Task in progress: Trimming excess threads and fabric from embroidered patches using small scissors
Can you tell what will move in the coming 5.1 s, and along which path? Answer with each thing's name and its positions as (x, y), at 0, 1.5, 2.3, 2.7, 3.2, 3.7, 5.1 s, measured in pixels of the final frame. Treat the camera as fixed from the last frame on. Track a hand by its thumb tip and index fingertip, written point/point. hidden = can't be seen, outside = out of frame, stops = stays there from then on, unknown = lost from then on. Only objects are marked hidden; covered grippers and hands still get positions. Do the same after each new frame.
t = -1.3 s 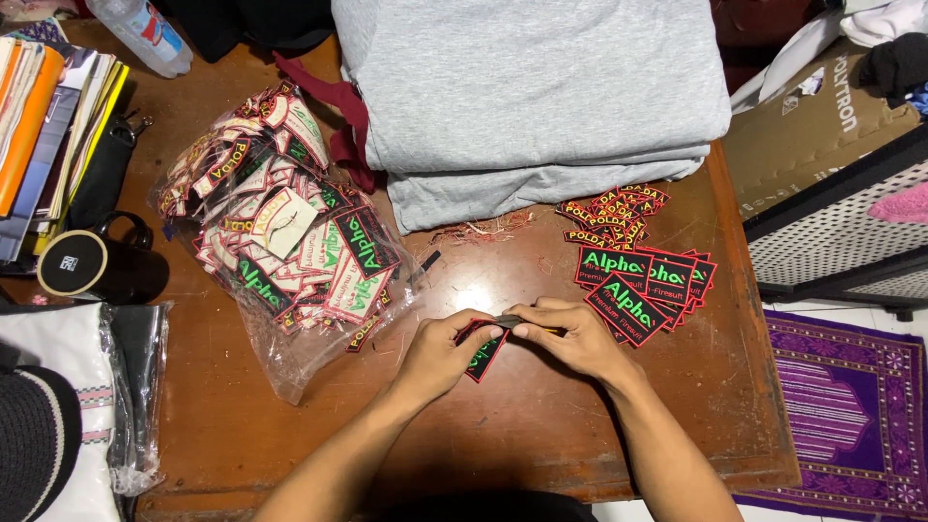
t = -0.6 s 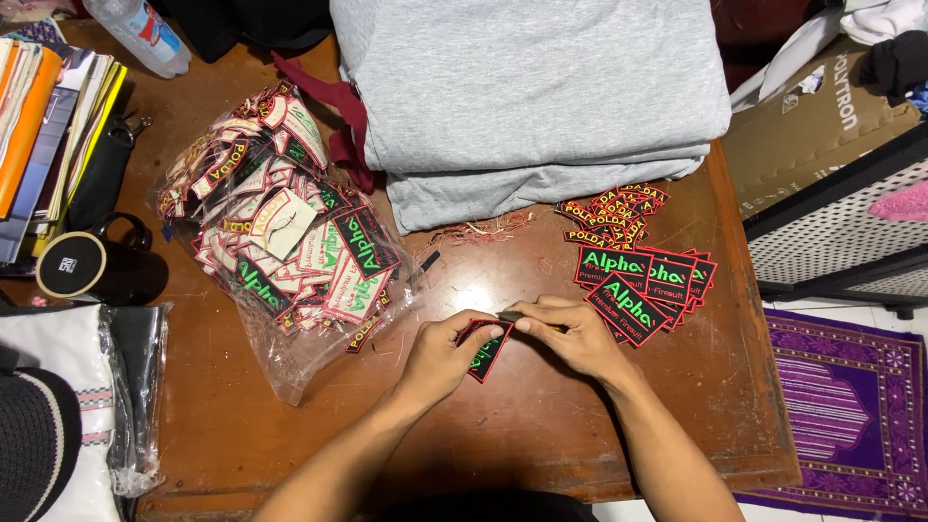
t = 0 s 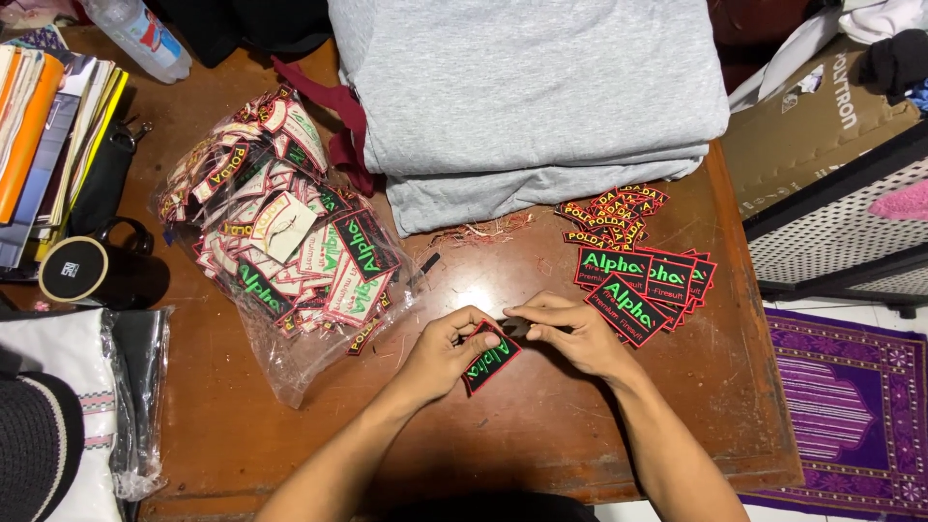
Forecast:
yellow and black thread snips: (525, 329) (518, 341) (528, 306) (523, 321) (522, 324) (521, 323) (531, 299)
left hand: (498, 335)/(500, 331) (497, 336)/(501, 334) (497, 329)/(495, 315) (487, 330)/(490, 320) (487, 328)/(497, 324) (488, 332)/(497, 325) (481, 326)/(491, 320)
right hand: (527, 333)/(509, 313) (520, 348)/(504, 330) (530, 313)/(521, 291) (525, 329)/(513, 311) (525, 329)/(514, 317) (524, 330)/(514, 320) (538, 298)/(518, 284)

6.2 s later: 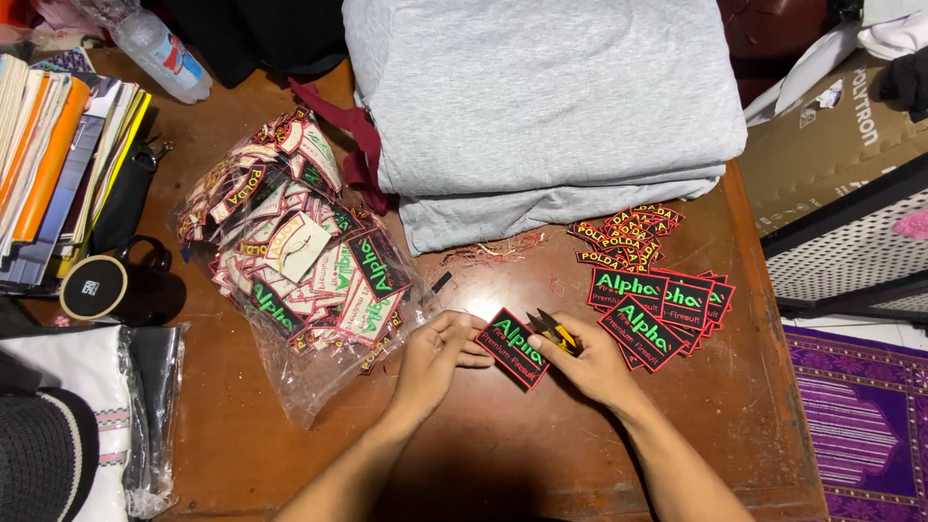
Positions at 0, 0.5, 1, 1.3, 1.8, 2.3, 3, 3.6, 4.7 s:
black Alpha patch with red border: (513, 348) (520, 340) (525, 335) (522, 326) (499, 340) (497, 337) (504, 344) (501, 339) (517, 338)
yellow and black thread snips: (557, 332) (567, 324) (570, 321) (576, 320) (564, 325) (568, 331) (573, 326) (558, 337) (581, 322)
left hand: (467, 320)/(484, 325) (477, 340)/(492, 332) (489, 332)/(497, 331) (481, 333)/(489, 328) (492, 334)/(497, 336) (493, 338)/(478, 343) (498, 344)/(491, 337) (495, 341)/(495, 328) (499, 345)/(498, 327)
right hand: (536, 343)/(534, 335) (539, 329)/(538, 325) (545, 328)/(541, 324) (551, 326)/(555, 336) (538, 337)/(539, 332) (533, 340)/(539, 320) (554, 331)/(559, 323) (533, 343)/(540, 352) (550, 327)/(572, 348)

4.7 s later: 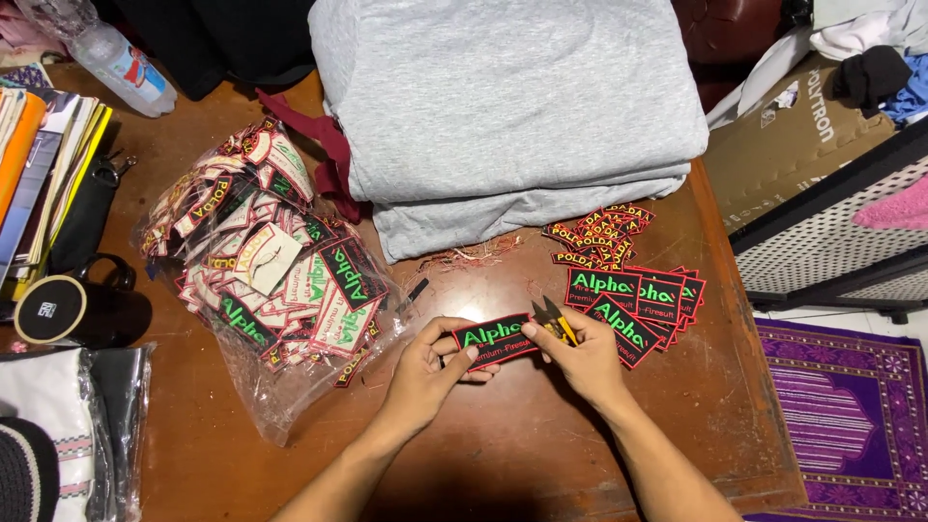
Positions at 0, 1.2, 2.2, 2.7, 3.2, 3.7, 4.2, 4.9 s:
black Alpha patch with red border: (494, 341) (486, 329) (492, 323) (491, 323) (491, 319) (492, 321) (485, 313) (479, 308)
yellow and black thread snips: (557, 322) (513, 335) (511, 342) (509, 342) (516, 351) (517, 342) stops
left hand: (476, 349)/(475, 331) (451, 329)/(465, 326) (458, 338)/(469, 323) (458, 338)/(468, 325) (452, 333)/(463, 321) (457, 337)/(469, 324) (451, 339)/(459, 329) (448, 337)/(454, 334)
right hand: (526, 329)/(550, 348) (510, 346)/(504, 316) (501, 358)/(487, 329) (509, 352)/(485, 334) (514, 355)/(483, 343) (507, 355)/(486, 333) stops

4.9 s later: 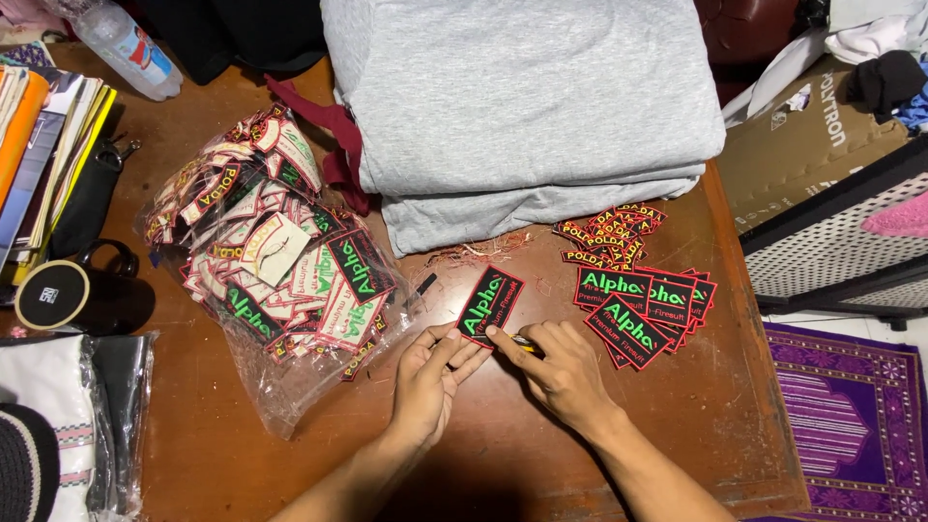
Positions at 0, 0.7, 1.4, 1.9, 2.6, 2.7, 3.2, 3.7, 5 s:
black Alpha patch with red border: (489, 306) (483, 303) (492, 309) (494, 310) (483, 300) (486, 303) (512, 330) (509, 333) (496, 361)
yellow and black thread snips: (522, 344) (511, 357) (525, 345) (526, 345) (508, 329) (522, 325) (561, 317) (556, 320) (526, 335)
left hand: (456, 335)/(462, 332) (452, 331)/(452, 325) (462, 337)/(464, 337) (464, 338)/(465, 339) (454, 326)/(453, 324) (457, 326)/(455, 324) (479, 342)/(470, 307) (468, 337)/(475, 336) (466, 331)/(474, 324)
right hand: (516, 351)/(491, 331) (524, 356)/(486, 354) (518, 350)/(494, 332) (523, 349)/(495, 332) (522, 343)/(503, 313) (533, 337)/(515, 306) (532, 322)/(537, 328) (530, 323)/(533, 329) (524, 344)/(517, 320)

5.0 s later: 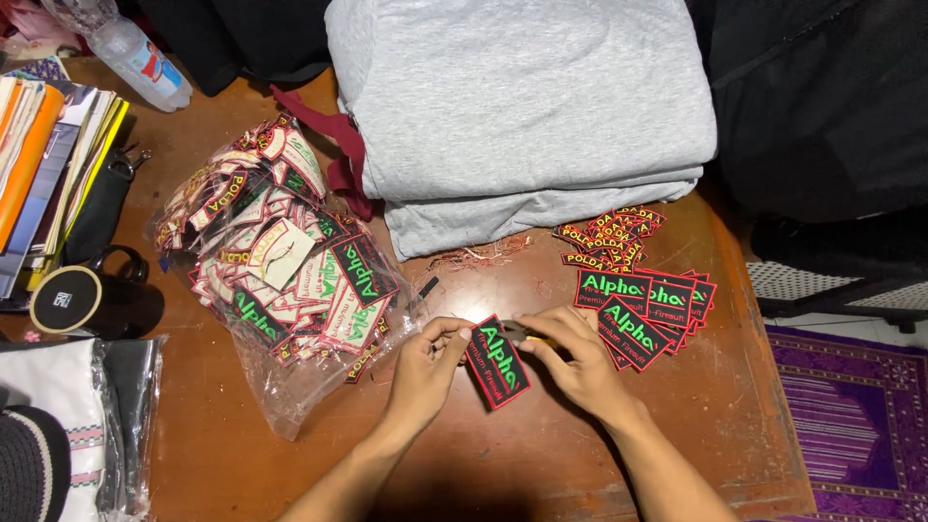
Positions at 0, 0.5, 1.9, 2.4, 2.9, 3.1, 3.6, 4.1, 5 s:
black Alpha patch with red border: (496, 362) (500, 381) (504, 378) (500, 370) (502, 380) stops
left hand: (466, 332)/(474, 326) (478, 338)/(486, 334) (477, 341)/(486, 336) (471, 338)/(479, 336) (478, 344)/(487, 342) (479, 344)/(488, 342) (480, 342)/(489, 342) (478, 340)/(487, 340) (482, 346)/(489, 350)

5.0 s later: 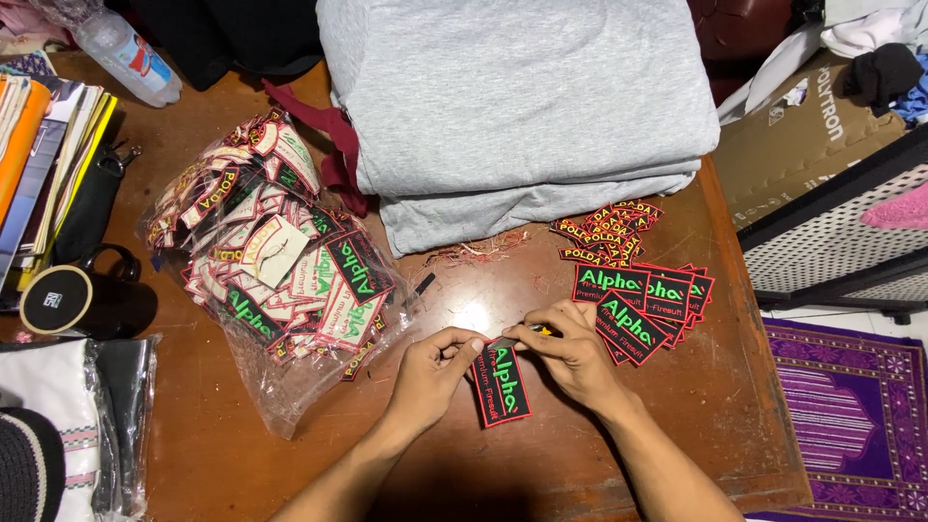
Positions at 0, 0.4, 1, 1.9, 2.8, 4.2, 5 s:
black Alpha patch with red border: (500, 383) (500, 375) (497, 367) (492, 333) (508, 333) (518, 333) (511, 336)
yellow and black thread snips: (531, 335) (530, 327) (528, 341) (547, 315) (568, 319) (579, 314) (569, 318)
left hand: (481, 343)/(487, 347) (477, 337)/(485, 343) (473, 335)/(481, 340) (462, 330)/(465, 309) (463, 342)/(483, 342) (462, 336)/(462, 333) (485, 347)/(473, 325)
right hand: (518, 346)/(505, 333) (530, 334)/(515, 323) (522, 349)/(502, 346) (560, 319)/(544, 298) (538, 320)/(555, 335) (549, 317)/(556, 328) (540, 323)/(555, 336)

